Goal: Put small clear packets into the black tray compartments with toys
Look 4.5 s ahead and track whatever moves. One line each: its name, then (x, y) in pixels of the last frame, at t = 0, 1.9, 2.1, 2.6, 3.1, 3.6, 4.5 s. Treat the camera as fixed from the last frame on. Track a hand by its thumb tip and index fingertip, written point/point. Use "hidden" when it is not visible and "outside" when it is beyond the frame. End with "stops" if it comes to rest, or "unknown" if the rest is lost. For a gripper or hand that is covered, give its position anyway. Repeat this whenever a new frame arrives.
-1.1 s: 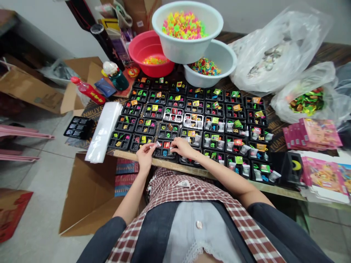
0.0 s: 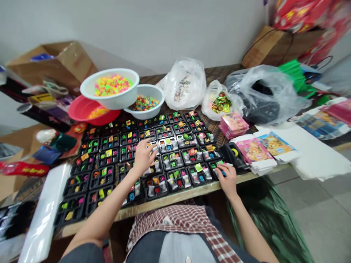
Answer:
first handful of small clear packets: hidden (182, 88) (185, 88) (189, 162) (165, 188) (115, 201) (112, 191)
left hand: (156, 150)/(158, 146) (187, 82)/(185, 83) (189, 83)/(186, 83) (196, 158)/(192, 155) (171, 183)/(165, 175) (122, 195)/(119, 189) (120, 185)/(116, 181)
right hand: (216, 168)/(215, 167) (225, 165)/(221, 165) (225, 166)/(222, 165) (209, 171)/(208, 160) (174, 178)/(171, 177) (139, 164)/(139, 165) (113, 181)/(118, 180)

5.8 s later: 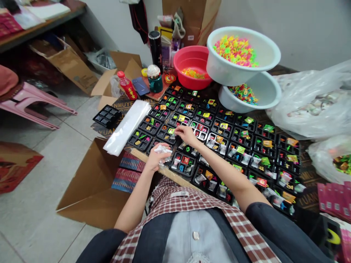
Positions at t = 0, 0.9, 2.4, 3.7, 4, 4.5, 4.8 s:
first handful of small clear packets: (163, 153) (156, 149) (146, 145) hidden (142, 141) (126, 144) (130, 147)
left hand: (172, 154)/(168, 146) (166, 148)/(162, 141) (148, 137)/(144, 135) unknown
right hand: (174, 131)/(174, 133) (162, 135)/(164, 135) (165, 150)/(164, 153) (150, 144)/(146, 148) (144, 146)/(141, 148) (146, 139)/(145, 141) (140, 137)/(139, 133)

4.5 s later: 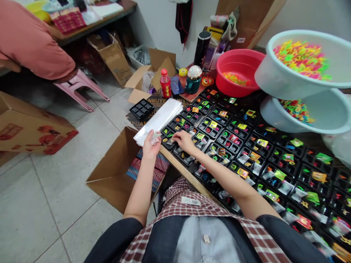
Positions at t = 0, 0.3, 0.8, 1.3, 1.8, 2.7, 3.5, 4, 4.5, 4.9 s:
first handful of small clear packets: (155, 138) (160, 142) (162, 144) (161, 145) (173, 143) (174, 138) (169, 138) (178, 140) (175, 138) (172, 135)
left hand: (153, 131)/(152, 130) (165, 138)/(162, 133) (169, 138)/(166, 136) (167, 143)/(165, 139) (178, 139)/(175, 136) (178, 135)/(175, 126) (174, 133)/(174, 130) (182, 135)/(181, 131) (179, 132)/(177, 130) (171, 130)/(172, 126)
right hand: (173, 137)/(172, 140) (170, 134)/(169, 130) (173, 125)/(173, 126) (162, 132)/(161, 127) (183, 119)/(185, 120) (173, 130)/(177, 134) (170, 121)/(171, 117) (189, 110)/(190, 114) (182, 123)/(182, 121) (185, 108)/(182, 109)

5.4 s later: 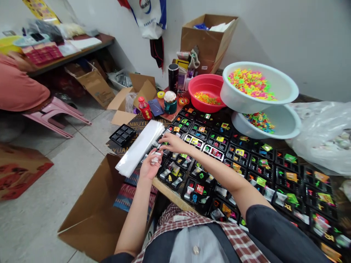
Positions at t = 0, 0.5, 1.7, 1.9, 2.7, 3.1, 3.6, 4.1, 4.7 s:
first handful of small clear packets: (155, 159) (148, 157) hidden hidden (178, 156) (176, 153) (178, 159) (185, 158) (189, 159)
left hand: (156, 154)/(154, 149) (154, 151)/(151, 149) (155, 145)/(153, 145) (155, 137)/(153, 140) (183, 146)/(181, 148) (180, 154)/(179, 147) (183, 155)/(182, 148) (189, 155)/(184, 148) (195, 161)/(191, 151)
right hand: (159, 147)/(158, 143) (171, 168)/(171, 164) (186, 139)/(182, 139) (190, 136)/(186, 135) (179, 150)/(179, 151) (199, 140)/(194, 140) (193, 147)/(191, 146) (202, 143)/(201, 143) (195, 154)/(195, 155)

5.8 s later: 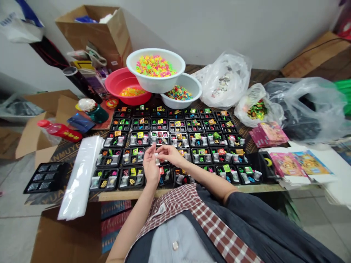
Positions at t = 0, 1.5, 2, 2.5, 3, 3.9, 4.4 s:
second handful of small clear packets: hidden hidden hidden (218, 87) (207, 104) (172, 154) (175, 156)
left hand: (157, 152)/(153, 147) (147, 174)/(137, 167) (146, 174)/(137, 169) (147, 173)/(138, 169) (149, 164)/(141, 161) (166, 148)/(174, 141) (167, 149)/(173, 146)
right hand: (153, 157)/(155, 155) (210, 87)/(209, 87) (207, 98)/(214, 91) (219, 84)/(224, 80) unknown

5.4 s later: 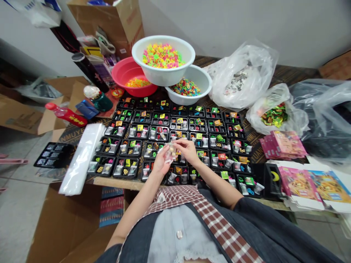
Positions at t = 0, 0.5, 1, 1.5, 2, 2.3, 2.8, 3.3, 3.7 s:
small clear packet: (172, 145) (175, 127) (167, 123) (175, 123) stops
small clear packet: hidden hidden hidden hidden hidden hidden hidden (179, 148) (217, 122)
left hand: (171, 145)/(168, 145) (174, 146)/(170, 148) (167, 143)/(165, 145) (173, 149)/(171, 143) (179, 156)/(174, 143) (181, 153)/(178, 147) (179, 153)/(176, 147) (182, 150)/(176, 148) (177, 150)/(176, 148)
right hand: (172, 143)/(171, 144) (178, 125)/(175, 126) (166, 124)/(167, 122) (192, 118)/(189, 119) (166, 152)/(166, 151) (189, 125)/(191, 128) (184, 134)/(186, 133) (177, 147)/(179, 147) (218, 119)/(215, 119)

